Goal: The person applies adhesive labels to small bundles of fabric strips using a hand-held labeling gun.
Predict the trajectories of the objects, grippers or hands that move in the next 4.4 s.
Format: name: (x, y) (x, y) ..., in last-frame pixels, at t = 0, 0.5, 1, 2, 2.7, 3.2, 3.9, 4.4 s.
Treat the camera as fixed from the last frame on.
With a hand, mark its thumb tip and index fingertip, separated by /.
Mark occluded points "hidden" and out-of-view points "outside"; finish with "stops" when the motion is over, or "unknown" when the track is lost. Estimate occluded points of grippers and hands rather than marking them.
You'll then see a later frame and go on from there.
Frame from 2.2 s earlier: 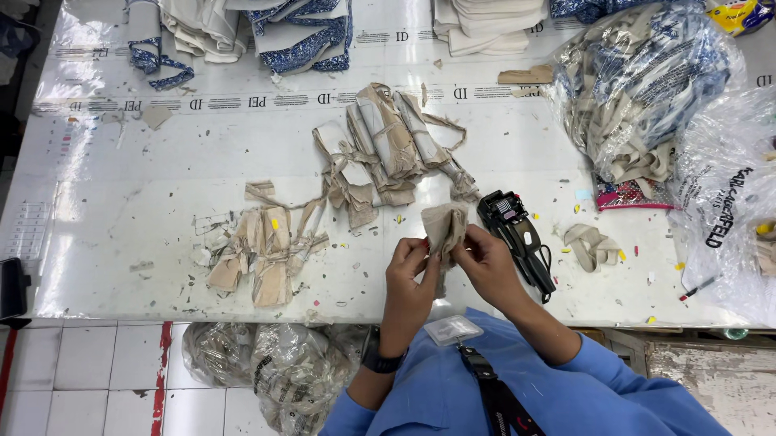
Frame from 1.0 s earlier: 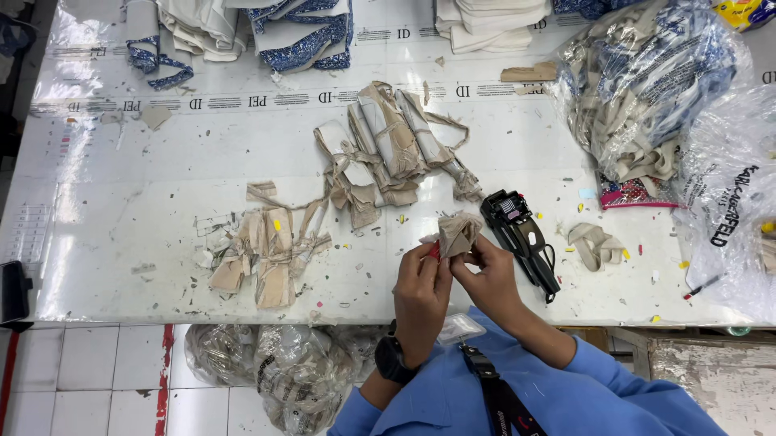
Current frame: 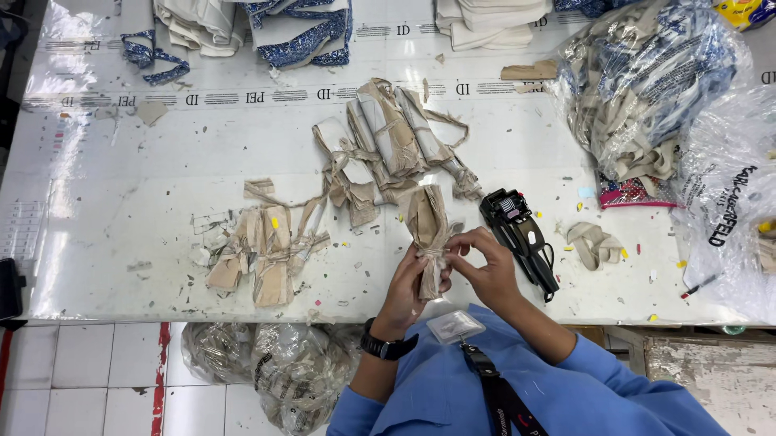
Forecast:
small tied beige fabric bundle: (430, 242) (433, 246) (436, 234) (434, 229) (448, 233) (442, 248) (461, 248) (428, 260)
left hand: (429, 257)/(439, 234) (424, 257)/(444, 239) (445, 254)/(442, 223) (454, 271)/(424, 223) (455, 267)/(445, 230) (448, 262)/(438, 240) (448, 291)/(437, 312) (400, 238)/(385, 241)
right hand: (444, 254)/(448, 246) (462, 250)/(459, 252) (453, 247)/(455, 248) (454, 256)/(450, 227) (461, 248)/(457, 226) (457, 260)/(454, 253) (482, 245)/(483, 244) (446, 268)/(442, 257)

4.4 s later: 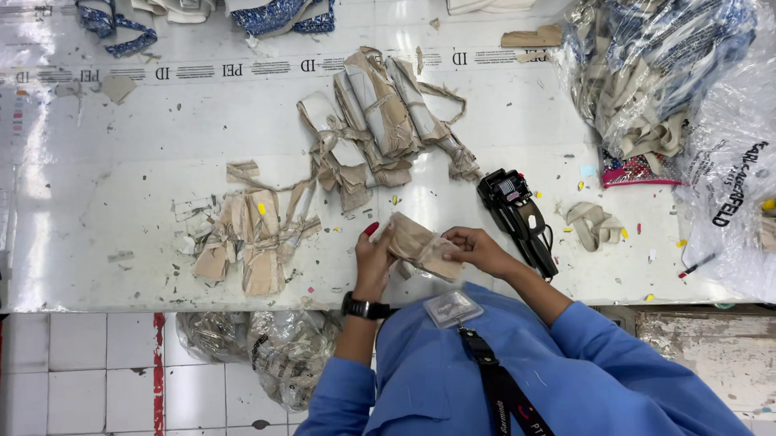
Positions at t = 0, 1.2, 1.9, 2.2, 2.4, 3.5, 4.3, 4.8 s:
black hand-held labeling gun: (517, 216) (517, 216) (517, 216) (517, 216) (514, 212) (527, 217) (486, 290) (484, 294)
left hand: (393, 225)/(377, 228) (416, 249)/(411, 254) (411, 240)/(413, 230) (432, 256)/(421, 233) (443, 264)/(420, 223) (530, 190)/(510, 159) (429, 260)/(433, 258) (433, 260)/(429, 262)
right hand: (442, 255)/(438, 244) (451, 247)/(446, 235) (419, 290)/(411, 265) (461, 290)/(460, 281) (505, 234)/(546, 214) (532, 176)/(527, 174) (506, 314)/(504, 299) (503, 324)/(502, 300)

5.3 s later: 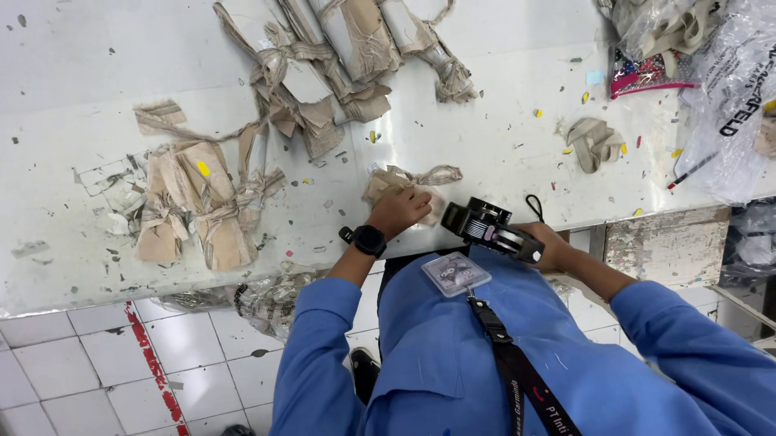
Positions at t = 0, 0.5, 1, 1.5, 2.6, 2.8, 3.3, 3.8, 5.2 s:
black hand-held labeling gun: (489, 231) (484, 229) (479, 231) (489, 231) (474, 224) (489, 227) (482, 224) (488, 227) (473, 227)
right hand: (508, 260)/(501, 231) (514, 259)/(503, 226) (500, 257)/(492, 230) (516, 260)/(510, 233) (502, 251)/(497, 234) (517, 252)/(508, 228) (510, 253)/(507, 239) (513, 256)/(509, 236) (490, 261)/(491, 241)

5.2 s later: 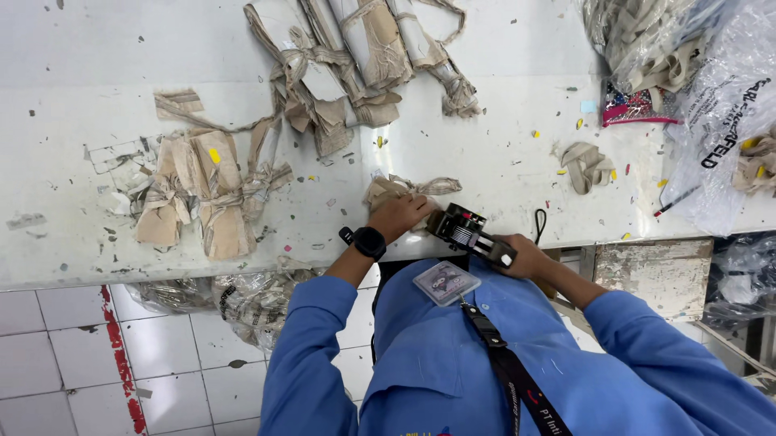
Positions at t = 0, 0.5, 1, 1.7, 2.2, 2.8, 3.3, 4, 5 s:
small tied beige fabric bundle: (399, 196) (403, 197) (400, 197) (401, 199) (401, 200) (400, 199) (404, 197) (408, 194) (403, 168)
black hand-held labeling gun: (470, 235) (493, 242) (481, 237) (494, 243) (490, 240) (491, 238) (495, 229) (500, 227) (537, 139)
left hand: (419, 206)/(423, 209) (414, 208)/(413, 212) (418, 213)/(415, 215) (419, 206)/(416, 213) (417, 207)/(415, 213) (418, 206)/(417, 214) (424, 204)/(422, 209) (421, 206)/(427, 202) (303, 62)/(281, 41)
right hand: (485, 266)/(487, 249) (520, 271)/(523, 262) (503, 269)/(499, 241) (524, 271)/(525, 257) (514, 266)/(513, 253) (514, 266)/(523, 259) (519, 256)/(524, 249) (529, 253)/(532, 245) (534, 172)/(557, 155)

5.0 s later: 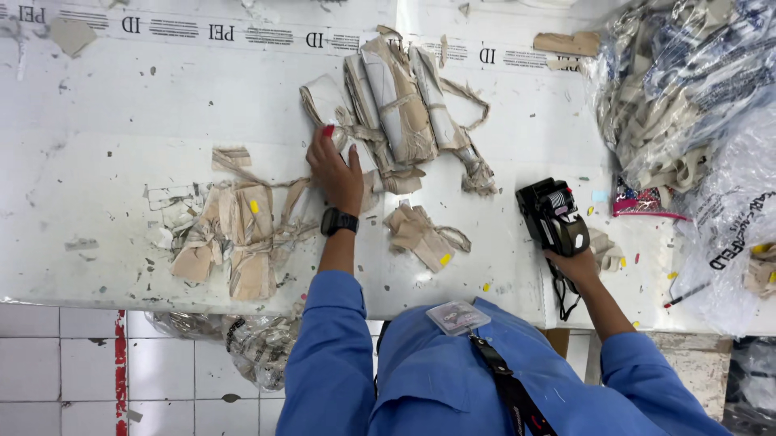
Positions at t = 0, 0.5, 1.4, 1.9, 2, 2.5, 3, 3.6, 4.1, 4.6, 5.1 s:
black hand-held labeling gun: (553, 222) (556, 221) (562, 220) (614, 359) (602, 339) (558, 295) (578, 305) (615, 307) (623, 310) stops
left hand: (349, 144)/(333, 128) (355, 143)/(352, 128) (379, 180)/(377, 158) (599, 408)/(615, 305) (604, 384)/(618, 316) (569, 313)/(568, 280) (597, 343)/(585, 287) (607, 344)/(618, 290) (618, 348)/(625, 291) (622, 349)/(640, 295) (612, 339)/(624, 290)
right hand: (548, 253)/(571, 239) (549, 253)/(583, 236) (558, 240)/(584, 247) (643, 316)/(649, 241) (633, 322)/(651, 265) (613, 296)/(592, 304) (619, 328)/(622, 301) (701, 343)/(659, 316) (702, 343)/(669, 327) (687, 350)/(677, 324) (688, 340)/(649, 316)

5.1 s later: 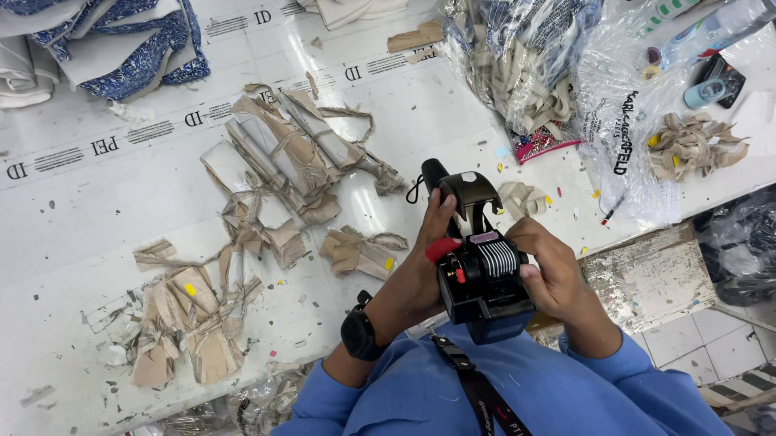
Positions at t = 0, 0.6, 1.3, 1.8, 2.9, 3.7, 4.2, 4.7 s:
small tied beige fabric bundle: (359, 253) (359, 253) (361, 255) (363, 259) (369, 260) (359, 270) (372, 260) (375, 250)
black hand-held labeling gun: (480, 258) (479, 262) (458, 209) (462, 215) stops
left hand: (484, 285)/(461, 241) (490, 293)/(467, 241) (356, 264)/(332, 247) (384, 287)/(378, 274) (383, 276)/(361, 257) (344, 261)/(348, 250) (355, 260)/(356, 246) (365, 261)/(353, 241)
right hand: (526, 261)/(503, 253) (533, 249)/(522, 284) (464, 234)/(492, 218) (390, 250)/(376, 232) (395, 255)/(398, 263) (363, 271)/(357, 261) (369, 265)/(375, 252) (365, 255)/(379, 229)

